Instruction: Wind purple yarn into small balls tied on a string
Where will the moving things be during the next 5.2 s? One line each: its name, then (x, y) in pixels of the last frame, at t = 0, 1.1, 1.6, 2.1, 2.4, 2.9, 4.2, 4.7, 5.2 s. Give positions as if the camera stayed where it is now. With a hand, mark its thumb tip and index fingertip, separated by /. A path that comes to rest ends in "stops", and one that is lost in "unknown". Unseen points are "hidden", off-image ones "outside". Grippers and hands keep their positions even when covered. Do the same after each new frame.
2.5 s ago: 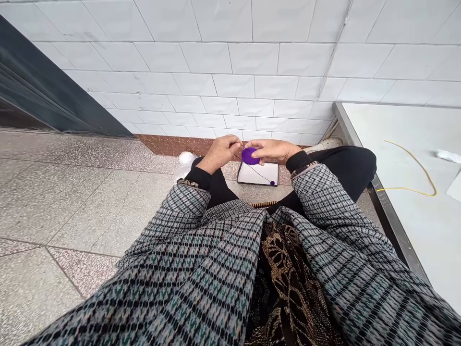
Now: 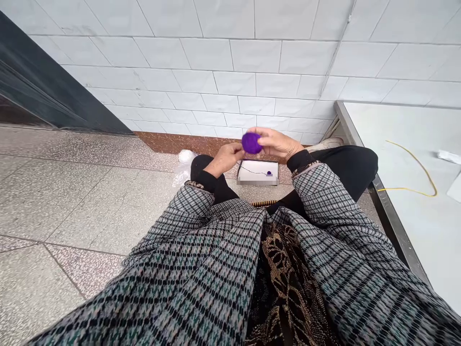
large purple yarn ball: (251, 143) (253, 133) (251, 154) (255, 141) (251, 158) (256, 139) hidden (258, 139) (250, 155)
right hand: (251, 145)/(248, 136) (251, 137)/(253, 129) (250, 158)/(247, 151) (254, 144)/(255, 135) (253, 162)/(248, 155) (254, 142)/(256, 132) unknown

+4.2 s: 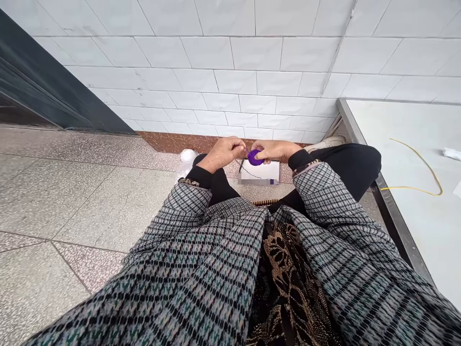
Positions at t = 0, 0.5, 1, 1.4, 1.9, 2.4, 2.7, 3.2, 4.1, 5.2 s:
large purple yarn ball: hidden (259, 137) (251, 154) (258, 135) (251, 139) (257, 143) (248, 150) (257, 142) (257, 142) (254, 154)
left hand: (243, 148)/(244, 152) (257, 165)/(255, 169) (243, 145)/(244, 149) (255, 161)/(253, 166) (243, 144)/(245, 150) (250, 153)/(252, 158) (240, 143)/(243, 146) (253, 157)/(253, 163) (252, 159)/(252, 164) (245, 150)/(247, 153)

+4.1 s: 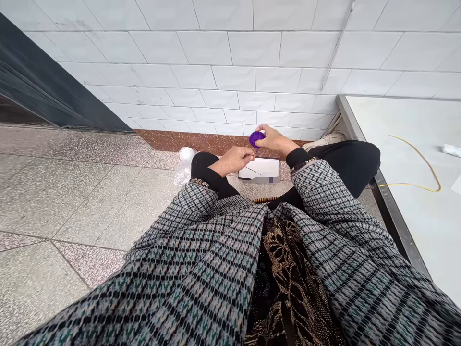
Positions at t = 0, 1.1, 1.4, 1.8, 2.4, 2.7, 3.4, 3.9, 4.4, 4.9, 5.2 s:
large purple yarn ball: (256, 139) (254, 152) (248, 142) (255, 142) (248, 137) (256, 139) (254, 135) (250, 143) (256, 142) (247, 149) (257, 135)
left hand: (251, 157)/(251, 162) (244, 147)/(246, 151) (247, 146)/(248, 151) (249, 152)/(251, 155) (244, 145)/(246, 149) (251, 151)/(251, 156) (255, 160)/(254, 165) (242, 142)/(244, 146) (251, 157)/(252, 161) (244, 148)/(246, 151) (252, 159)/(253, 164)
right hand: (256, 147)/(255, 135) (253, 158)/(250, 148) (251, 147)/(247, 135) (254, 150)/(252, 137) (248, 143)/(247, 132) (253, 144)/(255, 133) (253, 141)/(255, 130) (249, 148)/(247, 138) (254, 146)/(255, 137) (248, 151)/(246, 143) (251, 138)/(258, 131)

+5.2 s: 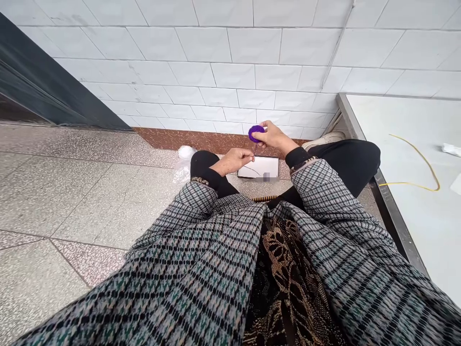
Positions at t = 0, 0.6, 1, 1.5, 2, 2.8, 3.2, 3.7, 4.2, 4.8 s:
large purple yarn ball: (256, 134) (248, 137) (258, 132) (247, 147) (255, 137) (256, 135) (248, 150) (251, 135) (247, 143) (250, 155)
left hand: (252, 158)/(253, 162) (248, 148)/(249, 152) (254, 158)/(254, 162) (241, 140)/(243, 144) (251, 154)/(251, 158) (254, 162)/(254, 166) (238, 142)/(241, 144) (251, 156)/(252, 161) (241, 145)/(242, 149) (243, 148)/(243, 152)
right hand: (251, 137)/(257, 129) (246, 140)/(247, 132) (253, 135)/(260, 127) (246, 148)/(246, 140) (251, 140)/(256, 133) (252, 137)/(258, 129) (246, 153)/(248, 145) (249, 138)/(252, 129) (247, 147)/(246, 138) (250, 158)/(249, 148)

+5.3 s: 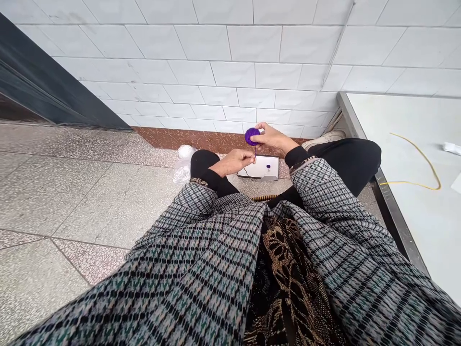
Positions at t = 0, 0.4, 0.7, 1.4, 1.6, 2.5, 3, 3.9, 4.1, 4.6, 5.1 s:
large purple yarn ball: (252, 136) (251, 152) (247, 139) (246, 147) (249, 132) (249, 132) (250, 152) (248, 154) (247, 139) (249, 137) (250, 135)
left hand: (254, 160)/(253, 165) (242, 147)/(244, 150) (244, 149)/(244, 154) (240, 144)/(242, 147) (251, 156)/(251, 161) (253, 158)/(253, 163) (240, 143)/(243, 146) (239, 141)/(241, 144) (248, 151)/(248, 156) (244, 148)/(245, 152) (252, 159)/(250, 164)
right hand: (250, 141)/(254, 130) (250, 158)/(249, 148) (247, 142)/(248, 133) (247, 148)/(245, 139) (248, 133)/(252, 126) (247, 132)/(251, 127) (249, 156)/(247, 147) (248, 158)/(245, 150) (246, 142)/(248, 134) unknown

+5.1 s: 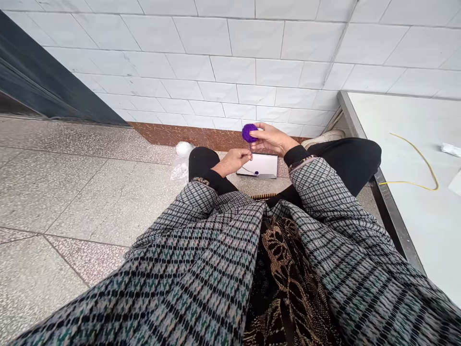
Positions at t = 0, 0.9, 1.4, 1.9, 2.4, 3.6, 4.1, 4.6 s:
large purple yarn ball: (250, 133) (254, 134) (247, 150) (249, 131) (246, 142) (253, 147) (253, 131) (247, 136)
left hand: (251, 157)/(250, 162) (253, 157)/(251, 162) (240, 143)/(242, 146) (249, 151)/(249, 156) (242, 145)/(243, 148) (245, 148)/(245, 152) (254, 161)/(253, 166) (245, 151)/(244, 155)
right hand: (247, 134)/(252, 129) (250, 132)/(255, 132) (246, 151)/(244, 146) (248, 137)/(250, 128) (247, 148)/(245, 137) (249, 151)/(251, 142) (250, 132)/(255, 126) (246, 139)/(247, 133)

